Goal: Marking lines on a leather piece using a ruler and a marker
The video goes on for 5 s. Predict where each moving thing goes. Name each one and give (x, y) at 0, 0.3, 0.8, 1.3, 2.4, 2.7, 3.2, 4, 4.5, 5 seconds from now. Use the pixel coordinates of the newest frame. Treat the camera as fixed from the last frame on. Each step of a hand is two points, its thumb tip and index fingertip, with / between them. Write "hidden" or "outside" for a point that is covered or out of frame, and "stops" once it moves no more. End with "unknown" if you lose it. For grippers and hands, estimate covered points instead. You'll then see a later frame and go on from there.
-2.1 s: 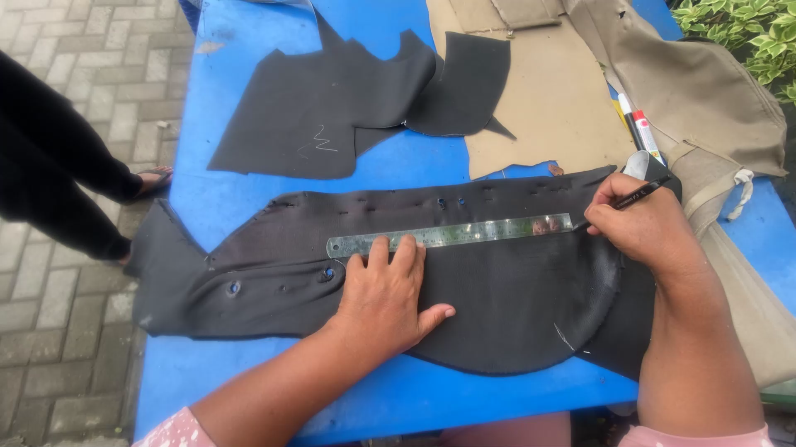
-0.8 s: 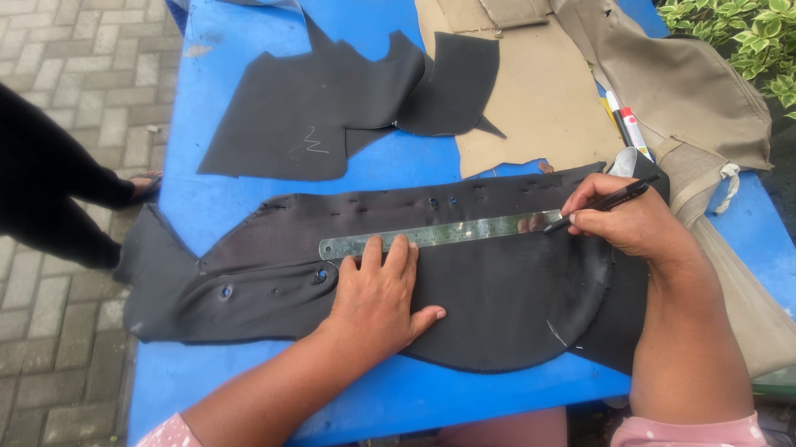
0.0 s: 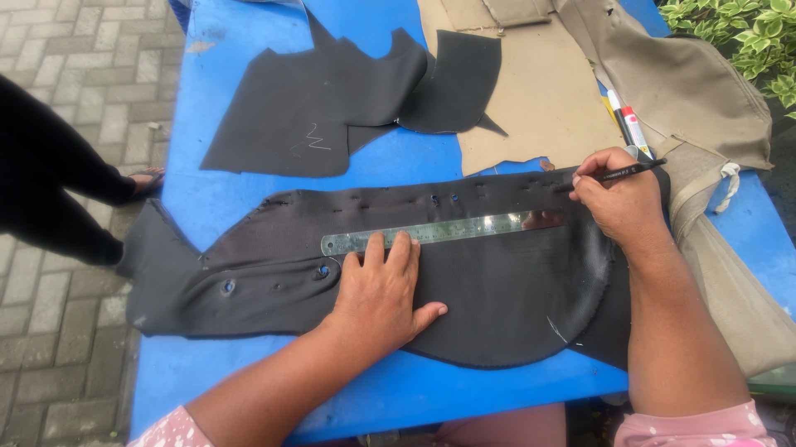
black marker pen: (612, 175) (555, 190) (393, 210) (457, 203) (605, 177) (597, 176) (504, 218) (453, 254) (505, 229) (564, 205)
left hand: (445, 309)/(407, 237) (448, 312)/(411, 239) (449, 317)/(411, 244) (445, 314)/(411, 247) (444, 303)/(411, 234) (444, 303)/(410, 233) (441, 303)/(409, 242) (410, 287)/(396, 204) (411, 293)/(413, 226) (415, 286)/(416, 239)
right hand: (579, 178)/(580, 175) (526, 199)/(527, 187) (373, 220)/(367, 213) (433, 214)/(432, 204) (591, 194)/(582, 194) (583, 197)/(579, 200) (507, 223)/(509, 224) (422, 257)/(419, 253) (477, 236)/(474, 234) (540, 222)/(535, 217)

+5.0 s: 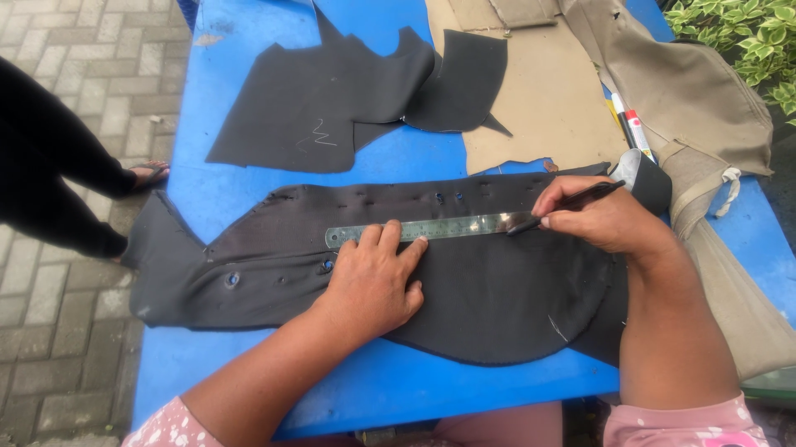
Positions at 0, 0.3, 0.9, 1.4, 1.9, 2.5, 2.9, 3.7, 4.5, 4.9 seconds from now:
black marker pen: (568, 205) (612, 195) (609, 176) (476, 217) (548, 193) (614, 179) (606, 187) (459, 257) (499, 226) (529, 195)
left hand: (419, 282)/(421, 236) (418, 281)/(421, 236) (421, 282)/(422, 235) (417, 287)/(419, 243) (415, 288)/(419, 243) (420, 282)/(422, 235) (420, 281)/(422, 235) (416, 290)/(419, 243) (417, 288)/(413, 213) (421, 288)/(407, 238)
right hand: (544, 222)/(539, 217) (591, 211)/(582, 209) (594, 187)/(584, 185) (456, 224)/(457, 208) (524, 202)/(523, 191) (603, 186)/(590, 186) (593, 199)/(585, 201) (463, 252)/(465, 248) (479, 234)/(476, 232) (497, 203)/(500, 190)

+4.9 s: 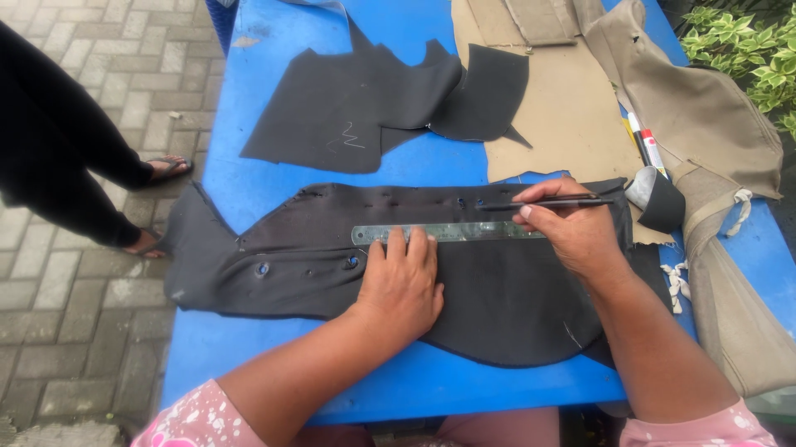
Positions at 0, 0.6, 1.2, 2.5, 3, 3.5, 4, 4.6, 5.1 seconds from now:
black marker pen: (550, 204) (412, 206) (600, 192) (477, 269) (507, 252) (482, 256) (595, 216) (634, 197) (614, 174)
left hand: (439, 289)/(427, 240) (441, 291)/(421, 245) (441, 290)/(422, 242) (439, 294)/(422, 245) (415, 258)/(418, 221) (400, 249)/(418, 217) (434, 274)/(433, 238) (434, 277)/(434, 238) (433, 276)/(431, 244)
right hand: (518, 210)/(522, 198) (394, 212)/(392, 200) (578, 199)/(578, 194) (489, 266)/(490, 262) (483, 254)/(483, 253) (456, 259)/(456, 254) (582, 223)/(576, 223) (620, 204)/(617, 201) (599, 182)/(600, 176)

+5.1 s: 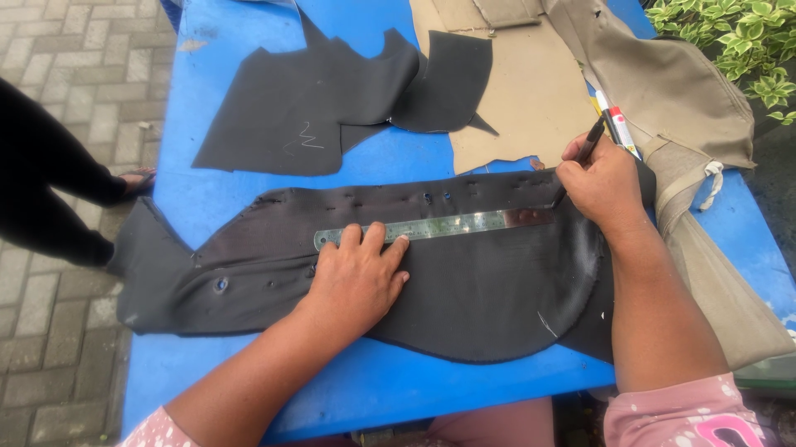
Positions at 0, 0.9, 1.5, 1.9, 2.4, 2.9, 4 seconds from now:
black marker pen: (582, 155) (465, 228) (376, 214) (453, 200) (564, 189) (611, 181) (482, 264)
left hand: (402, 275)/(399, 242) (410, 282)/(398, 241) (418, 293)/(391, 244) stops
right hand: (567, 165)/(569, 159) (441, 227)/(445, 223) (360, 217)/(358, 206) (437, 202)/(436, 198) (556, 182)/(559, 179) (598, 177)/(596, 170) (482, 247)/(485, 246)

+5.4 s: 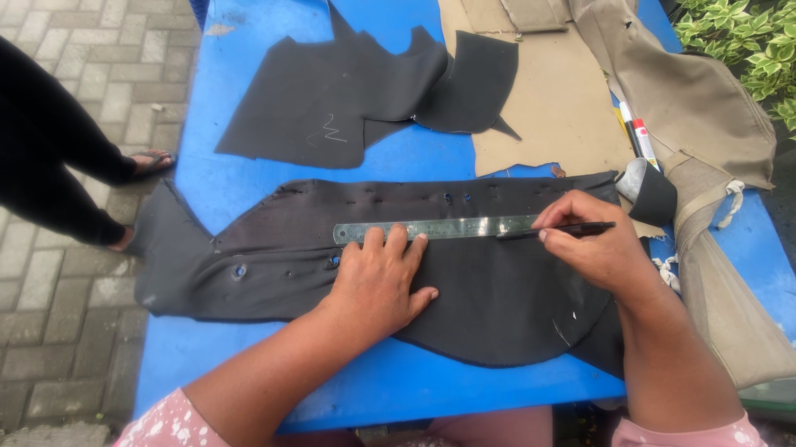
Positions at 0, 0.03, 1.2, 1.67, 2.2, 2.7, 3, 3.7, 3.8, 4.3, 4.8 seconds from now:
black marker pen: (560, 230) (563, 228) (587, 201) (633, 200) (577, 227) (464, 289) (463, 214) (477, 195) (515, 190) (625, 188) (625, 199)
right hand: (540, 232)/(548, 229) (539, 228)/(548, 226) (573, 196)/(576, 196) (627, 203)/(626, 199) (563, 227)/(570, 224) (454, 272)/(461, 277) (448, 211)/(453, 207) (463, 194)/(468, 190) (500, 189)/(507, 185) (609, 185)/(616, 187) (613, 209)/(615, 212)

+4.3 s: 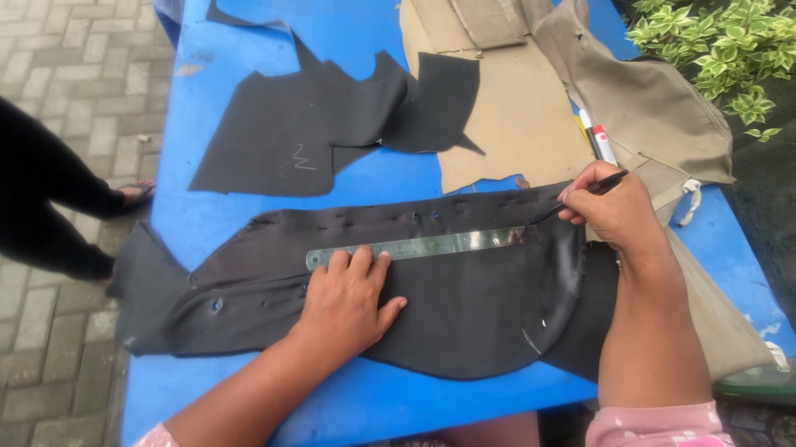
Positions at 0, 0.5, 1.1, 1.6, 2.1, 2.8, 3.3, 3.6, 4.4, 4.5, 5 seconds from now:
steel ruler: (418, 247) (427, 246) (425, 243) (424, 245) (425, 244) (429, 242) (420, 235) (421, 202) (433, 235) stops
black marker pen: (580, 197) (578, 210) (439, 270) (491, 245) (556, 223) (527, 223) (528, 231) (497, 252) (493, 240) (494, 238) (509, 227)
left hand: (403, 302)/(382, 253) (403, 303)/(385, 252) (360, 260)/(366, 244) (359, 261)/(366, 251) (363, 253)/(371, 244) (357, 264)/(366, 245) (352, 261)/(363, 251) (410, 295)/(414, 280) (338, 219)/(320, 187) (368, 238)/(364, 200) (373, 245)/(383, 232)
right hand: (566, 195)/(571, 197) (568, 220)/(570, 222) (426, 279)/(431, 269) (479, 252)/(482, 247) (543, 235)/(544, 235) (507, 226)/(504, 220) (503, 234)/(496, 231) (463, 245)/(464, 242) (488, 252)/(493, 248) (492, 245)/(487, 233) (503, 231)/(498, 229)

